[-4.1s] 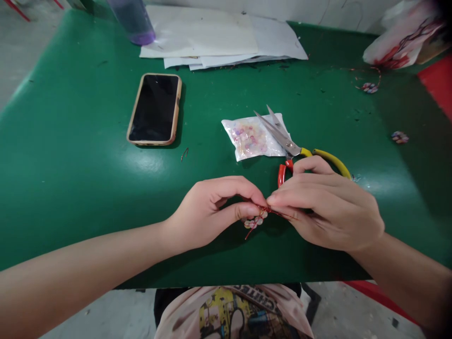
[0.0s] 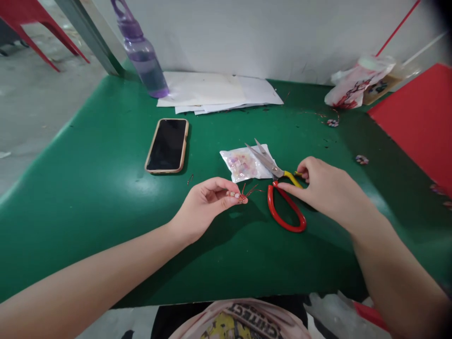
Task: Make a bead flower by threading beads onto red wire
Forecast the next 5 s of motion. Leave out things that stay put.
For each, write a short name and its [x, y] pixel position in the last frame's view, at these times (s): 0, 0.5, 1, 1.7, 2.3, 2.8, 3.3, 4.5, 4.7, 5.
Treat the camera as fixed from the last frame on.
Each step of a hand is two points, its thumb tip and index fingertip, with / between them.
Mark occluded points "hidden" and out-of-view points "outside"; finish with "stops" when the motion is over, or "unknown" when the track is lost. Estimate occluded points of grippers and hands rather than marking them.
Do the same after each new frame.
bead flower on red wire: [238, 197] [228, 184] [219, 178] [214, 163] [208, 156] [222, 171] [224, 176] [227, 184] [228, 182] [230, 182]
scissors with red and yellow handles: [278, 172] [277, 172] [293, 145] [299, 147] [276, 174] [268, 185] [267, 188] stops
left hand: [239, 199]/[238, 194] [230, 186]/[227, 182] [223, 180]/[220, 177] [215, 169]/[214, 164] [207, 161]/[208, 153] [215, 177]/[219, 166] [217, 180]/[220, 170] [224, 187]/[229, 178] [226, 185]/[229, 182] [228, 182]/[229, 178]
right hand: [279, 186]/[301, 178] [280, 191]/[298, 185] [312, 160]/[299, 171] [311, 184]/[284, 162] [278, 195]/[283, 173] [268, 209]/[274, 181] [268, 212]/[273, 183] [268, 218]/[274, 192] [266, 219]/[278, 197] [266, 209]/[283, 197]

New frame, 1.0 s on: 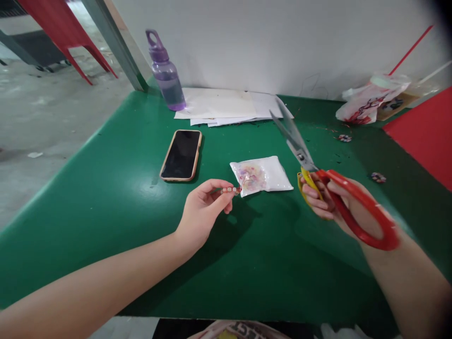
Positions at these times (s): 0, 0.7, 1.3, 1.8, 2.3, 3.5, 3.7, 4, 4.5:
bead flower on red wire: [230, 190] [226, 175] [221, 168] [234, 183] [236, 189] [238, 196] stops
scissors with red and yellow handles: [306, 162] [312, 165] [287, 189] [278, 200] [278, 203] [278, 208] [278, 208] [278, 205] [291, 184]
left hand: [234, 192]/[232, 189] [227, 181]/[226, 176] [220, 173]/[221, 165] [227, 189]/[231, 179] [228, 192]/[232, 182] [235, 199]/[240, 191] [237, 197]/[239, 194] [238, 195]/[240, 190] [238, 194]/[242, 188]
right hand: [325, 177]/[311, 187] [325, 203]/[295, 177] [289, 210]/[293, 188] [278, 225]/[285, 196] [278, 228]/[284, 198] [277, 234]/[284, 207] [276, 234]/[289, 212] [276, 224]/[294, 212] [284, 203]/[293, 185]

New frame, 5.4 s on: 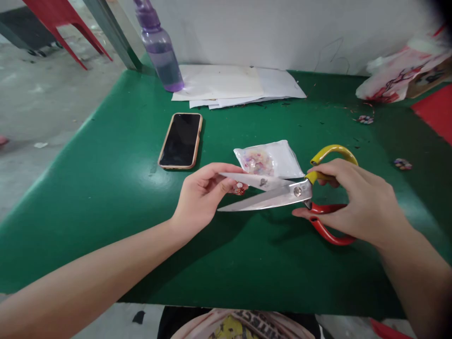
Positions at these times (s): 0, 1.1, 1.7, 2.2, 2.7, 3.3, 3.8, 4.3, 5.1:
bead flower on red wire: [239, 187] [246, 202] [251, 194] [253, 202] [253, 201] [252, 201] [250, 202] [251, 199] [244, 187]
scissors with red and yellow handles: [301, 191] [293, 201] [294, 204] [294, 209] [295, 209] [293, 206] [295, 194] [306, 167] [293, 165]
left hand: [237, 179]/[241, 172] [244, 191]/[255, 187] [251, 193]/[257, 191] [253, 200]/[260, 198] [255, 200]/[260, 197] [254, 198]/[257, 195] [253, 197]/[257, 200] [251, 193]/[258, 190] [247, 192]/[246, 185]
right hand: [297, 207]/[313, 174] [295, 209]/[304, 183] [301, 208]/[304, 183] [304, 212]/[305, 188] [304, 216]/[306, 190] [303, 214]/[307, 191] [304, 202]/[318, 192] [311, 180]/[324, 164] [293, 189]/[308, 171]

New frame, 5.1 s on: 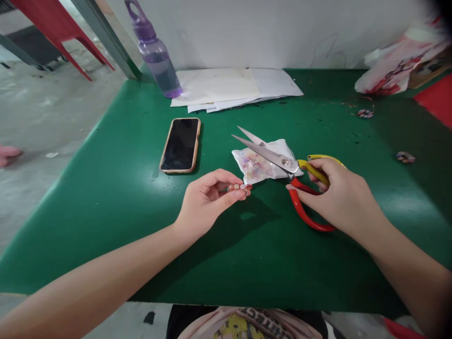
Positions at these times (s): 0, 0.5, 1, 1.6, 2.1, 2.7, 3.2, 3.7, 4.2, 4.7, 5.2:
bead flower on red wire: [240, 188] [236, 186] [246, 203] [266, 229] [270, 227] [271, 229] [273, 231] [274, 231] [266, 229] [263, 224] [267, 229]
scissors with red and yellow handles: [290, 165] [296, 161] [270, 189] [272, 192] stops
left hand: [243, 194]/[242, 186] [239, 191]/[236, 184] [248, 209]/[247, 201] [266, 232]/[273, 235] [264, 232]/[277, 236] [262, 235]/[279, 242] [263, 238]/[284, 245] [264, 237]/[277, 242] [266, 231]/[271, 232] [268, 228]/[269, 227] [269, 234]/[274, 233]
right hand: [291, 188]/[306, 169] [297, 183]/[310, 166] [293, 197]/[299, 186] [279, 236]/[271, 223] [279, 235]/[273, 224] [277, 237]/[278, 230] [276, 239]/[280, 233] [276, 243]/[282, 233] [275, 238]/[279, 228] [278, 225]/[275, 224] [274, 231]/[280, 230]

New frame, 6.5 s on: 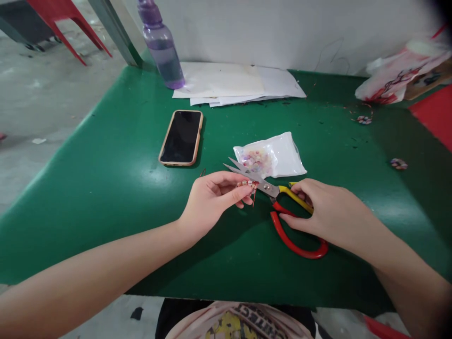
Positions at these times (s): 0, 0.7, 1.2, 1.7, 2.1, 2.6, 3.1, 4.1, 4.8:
bead flower on red wire: [246, 185] [237, 171] [237, 172] [229, 163] [230, 163] [241, 174] [246, 179] stops
scissors with red and yellow handles: [270, 189] [304, 163] [349, 127] [312, 158] [294, 172] [291, 174] [293, 175] [293, 178] [291, 181]
left hand: [252, 189]/[249, 186] [243, 183]/[242, 162] [242, 183]/[240, 162] [233, 170]/[230, 154] [231, 170]/[229, 153] [243, 182]/[239, 159] [249, 187]/[247, 164] [248, 185]/[251, 179] [247, 183]/[246, 175]

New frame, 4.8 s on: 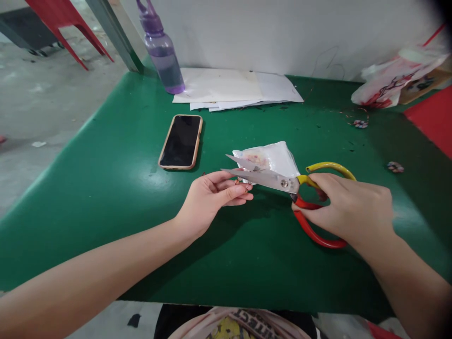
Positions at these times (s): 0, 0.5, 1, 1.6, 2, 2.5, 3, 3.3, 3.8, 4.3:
bead flower on red wire: [244, 184] [242, 182] [248, 188] [265, 213] [270, 224] [269, 223] [266, 223] [260, 220] [257, 221] [257, 216]
scissors with red and yellow handles: [289, 185] [295, 179] [280, 176] stops
left hand: [245, 187]/[245, 179] [244, 185]/[241, 177] [250, 195]/[247, 183] [262, 223]/[264, 211] [264, 230]/[268, 224] [265, 233]/[270, 220] [266, 227]/[270, 220] [266, 226]/[264, 217] [264, 225]/[260, 219] [265, 219]/[263, 213]
right hand: [299, 196]/[313, 183] [300, 193]/[322, 188] [289, 195]/[303, 181] [289, 218]/[278, 209] [283, 230]/[275, 224] [284, 225]/[276, 222] [279, 230]/[272, 224] [274, 230]/[268, 224] [271, 229]/[266, 224] [272, 224]/[268, 219]

